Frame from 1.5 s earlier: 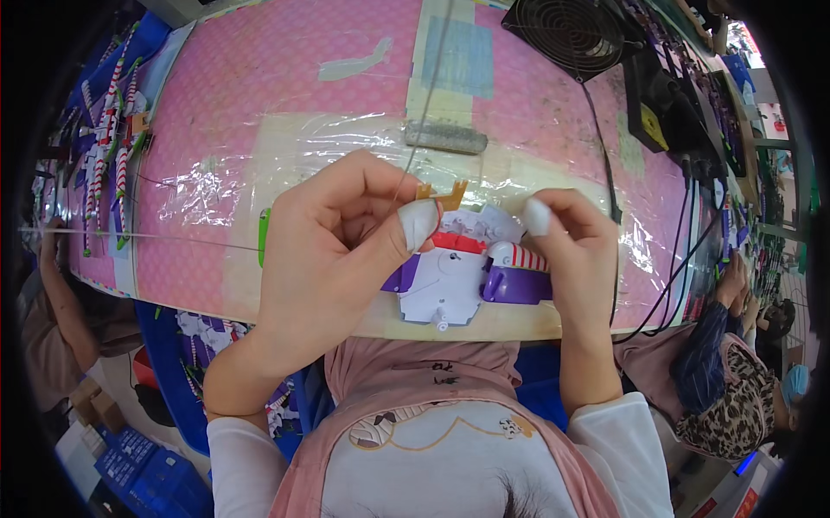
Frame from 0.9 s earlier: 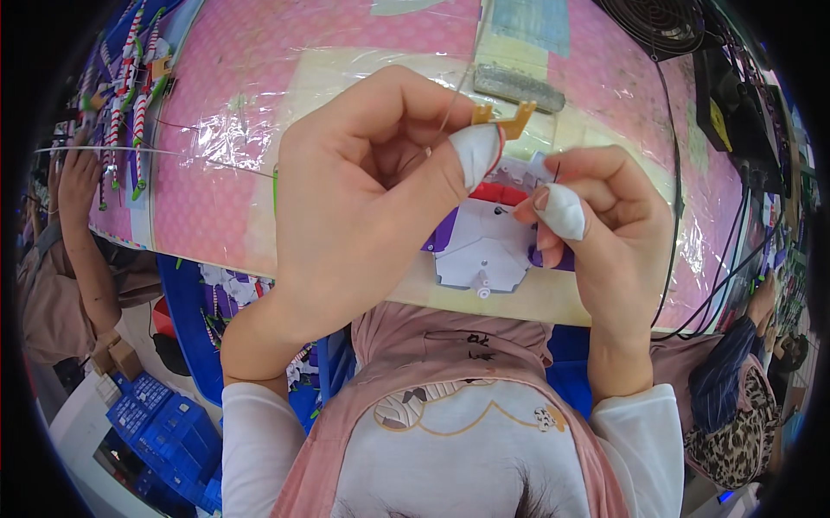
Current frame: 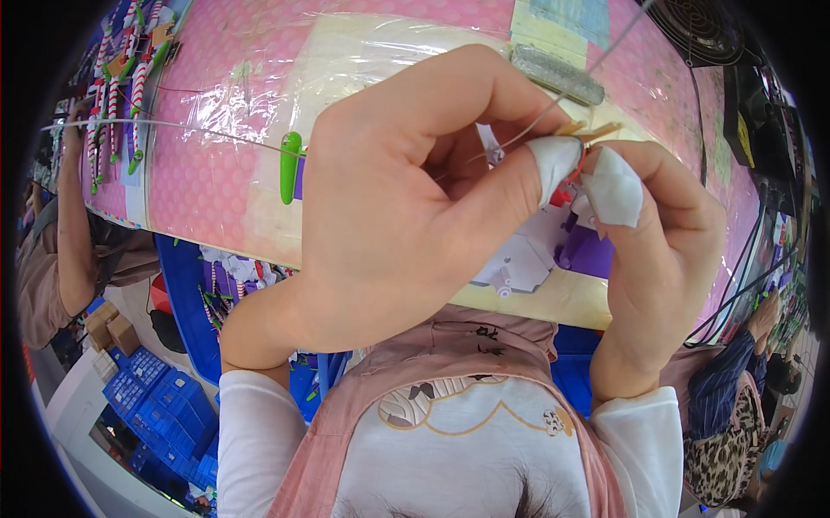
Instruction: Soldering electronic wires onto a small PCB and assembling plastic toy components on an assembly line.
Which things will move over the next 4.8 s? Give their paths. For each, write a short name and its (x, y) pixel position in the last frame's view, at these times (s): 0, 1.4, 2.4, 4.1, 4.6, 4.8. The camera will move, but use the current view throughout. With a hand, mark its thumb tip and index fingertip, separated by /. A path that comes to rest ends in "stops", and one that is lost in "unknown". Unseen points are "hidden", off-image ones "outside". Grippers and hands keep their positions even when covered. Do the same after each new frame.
small green and tan circuit board: (586, 132) hidden (560, 66) stops
black soldering iron: (787, 143) (787, 143) (680, 145) (671, 131) (749, 139) (774, 145)
thin silver solder wire: (298, 155) (419, 77) (238, 78) hidden hidden hidden
left hand: (537, 155)/(533, 115) (539, 110)/(551, 85) (445, 87)/(421, 88) (452, 85)/(433, 84) outside (496, 32)/(504, 12)
right hand: (604, 167)/(583, 157) (555, 49)/(589, 83) (712, 168)/(690, 159) (708, 147)/(687, 155) (702, 78)/(683, 92) (789, 165)/(769, 160)

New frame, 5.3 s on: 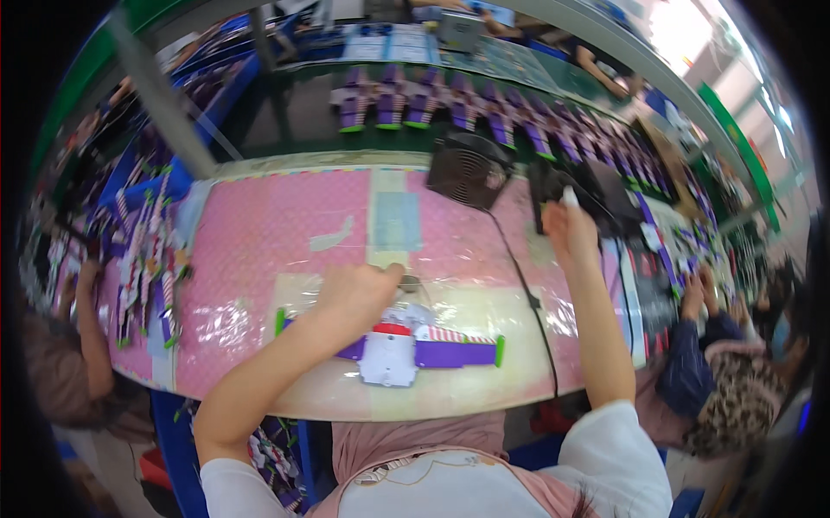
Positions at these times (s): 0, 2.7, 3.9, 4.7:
left hand: (390, 298)/(387, 277) (257, 343)/(261, 333) (275, 320)/(287, 317) (311, 398)/(324, 389)

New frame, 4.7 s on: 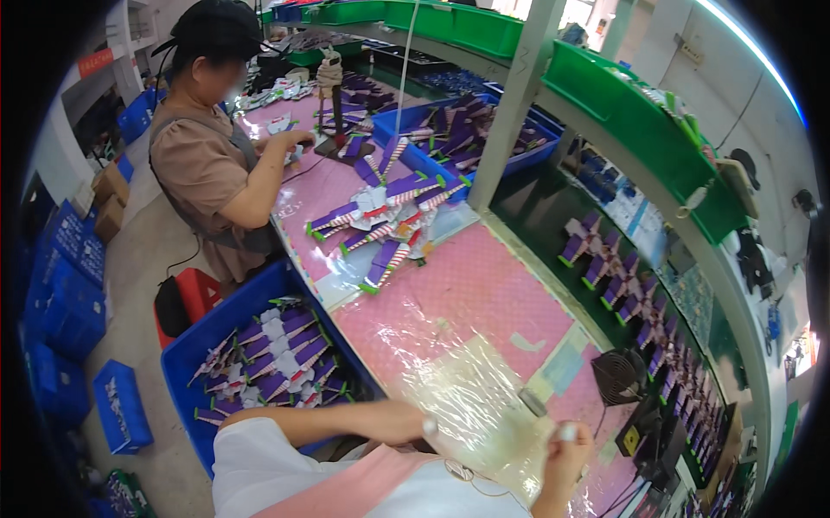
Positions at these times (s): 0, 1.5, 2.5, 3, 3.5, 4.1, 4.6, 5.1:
purple and white toy wing assembly: (376, 203) (444, 260) (493, 436) (501, 444) stops
pile of purple toy wing assemblies: (392, 231) (476, 292) (464, 290) stops
small green and tan circuit board: hidden hidden (528, 423) (524, 422) (519, 420) (514, 404) (520, 416) (519, 420)
left hand: (434, 417)/(436, 417) (436, 299)/(443, 264) (447, 372)/(461, 348) (479, 385)/(478, 380) (522, 427)/(522, 417) (511, 403)/(515, 393) (504, 410)/(509, 401) (507, 411)/(516, 403)
right hand: (556, 429)/(553, 433) (475, 336)/(483, 324) (533, 482)/(564, 435) (520, 421)/(520, 414) (530, 433)/(530, 426) (525, 424)/(524, 419) (518, 417)/(518, 416) (522, 418)/(519, 417)

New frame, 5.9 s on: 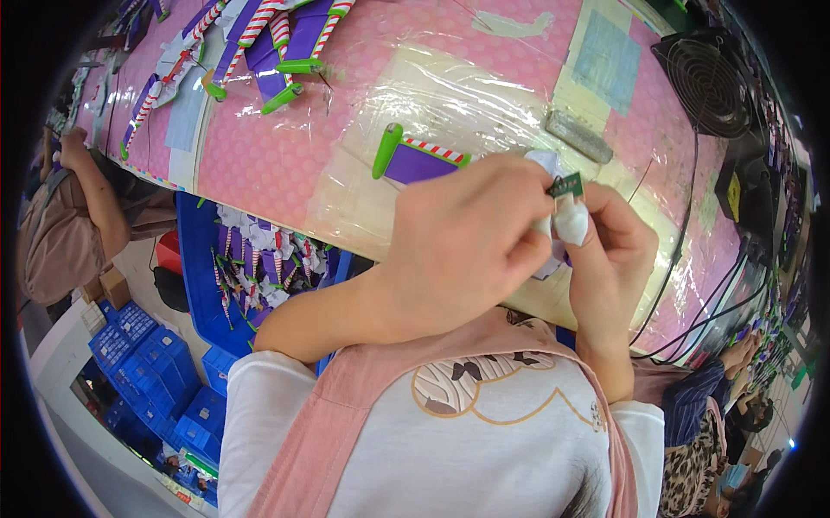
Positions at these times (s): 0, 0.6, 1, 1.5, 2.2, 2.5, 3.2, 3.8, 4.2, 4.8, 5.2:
small green and tan circuit board: (565, 186) (572, 172) (581, 160) (589, 173) (594, 180) (596, 180) (566, 125) (586, 139) stops
black soldering iron: (756, 194) (756, 194) (756, 194) (756, 194) (756, 194) (756, 194) (756, 194) (757, 196) (671, 226) (644, 208) (646, 212)
thin silver solder wire: (389, 181) (414, 171) (404, 149) (405, 181) (407, 175) (407, 177) (475, 148) (363, 72) (351, 140) stops
left hand: (524, 217)/(538, 200) (537, 202)/(569, 194) (552, 166)/(554, 151) (557, 183)/(557, 165) (558, 192)/(563, 171) (563, 192)/(568, 171) (560, 178)/(573, 162) (519, 111)/(515, 99) (478, 170)/(474, 169) (488, 168)/(484, 166) (487, 173)/(484, 172)
right hand: (562, 202)/(554, 195) (588, 176)/(559, 199) (619, 211)/(617, 212) (604, 198)/(594, 189) (607, 188)/(591, 190) (608, 189)/(590, 188) (584, 139)/(595, 166) (778, 232)/(765, 208) (706, 247)/(690, 239) (678, 212)/(666, 229) (678, 217)/(669, 236)

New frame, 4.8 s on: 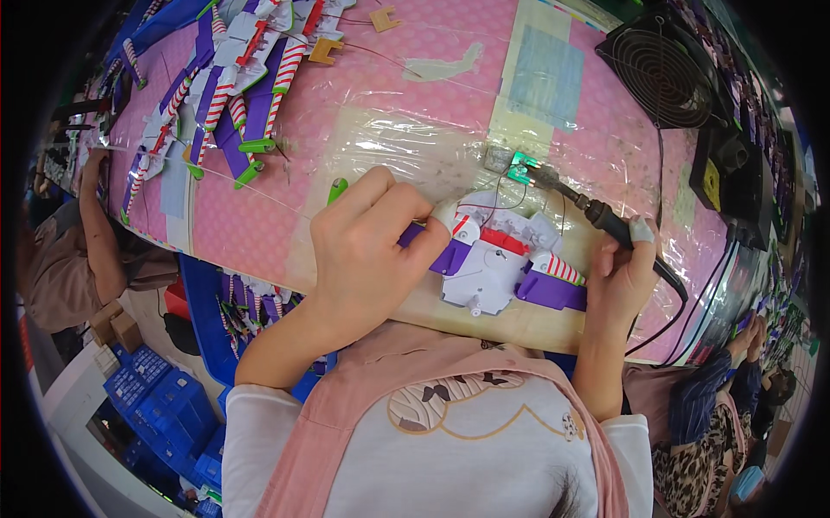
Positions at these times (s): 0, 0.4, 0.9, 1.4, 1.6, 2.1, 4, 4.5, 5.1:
purple and white toy wing assembly: (490, 268) (490, 268) (490, 268) (490, 268) (490, 268) outside hidden hidden hidden
small green and tan circuit board: hidden hidden hidden hidden hidden hidden (514, 239) (490, 209) (493, 228)
black soldering iron: (607, 220) (609, 225) (615, 222) (751, 203) (738, 188) stops
thin silver solder wire: (305, 218) (301, 218) (293, 223) hidden hidden hidden (324, 247) (326, 252) (328, 267)
left hand: (426, 217)/(418, 219) (424, 223)/(415, 225) (419, 216)/(409, 219) (516, 184)/(524, 160) (517, 171)/(531, 147) (172, 142)/(175, 113) (510, 264)/(524, 230) (462, 224)/(463, 200) (451, 248)/(455, 231)
right hand: (643, 218)/(633, 238) (643, 223)/(636, 244) (649, 223)/(636, 238) (754, 193)/(745, 193) (609, 267)/(616, 254) outside (539, 246)/(530, 242) (521, 257)/(514, 240) (499, 249)/(495, 243)

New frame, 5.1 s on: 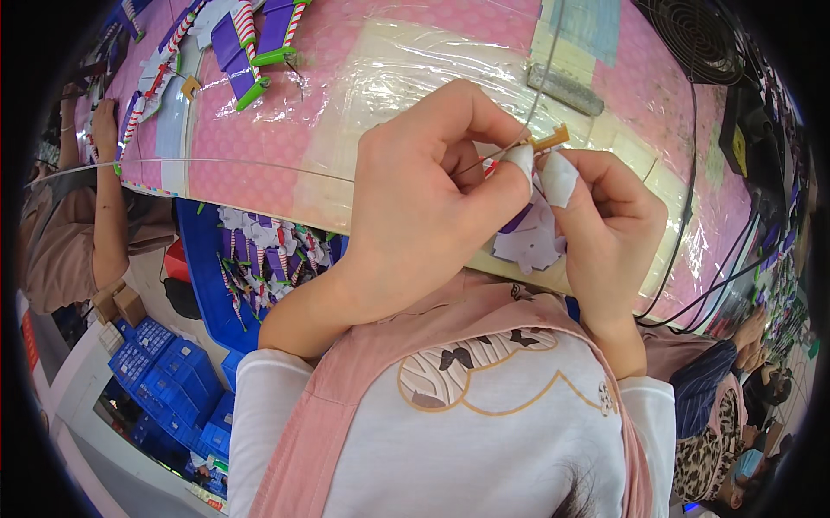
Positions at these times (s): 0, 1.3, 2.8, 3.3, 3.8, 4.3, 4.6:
small green and tan circuit board: (549, 139) (564, 139) (583, 136) (584, 131) (589, 138) (544, 76) (577, 93)
thin silver solder wire: (348, 180) (403, 149) (382, 145) (383, 149) (388, 152) (450, 97) hidden
left hand: (499, 160)/(504, 140) (530, 170)/(568, 151) (539, 154)/(547, 131) (545, 147)/(548, 124) (553, 163)/(562, 136) (553, 135)/(565, 114) (556, 112)/(559, 84)
right hand: (553, 165)/(545, 162) (587, 143)/(562, 171) (599, 145)/(586, 146) (598, 140)/(586, 140) (595, 146)/(582, 138) (577, 91)/(591, 123) (665, 81)/(663, 79)

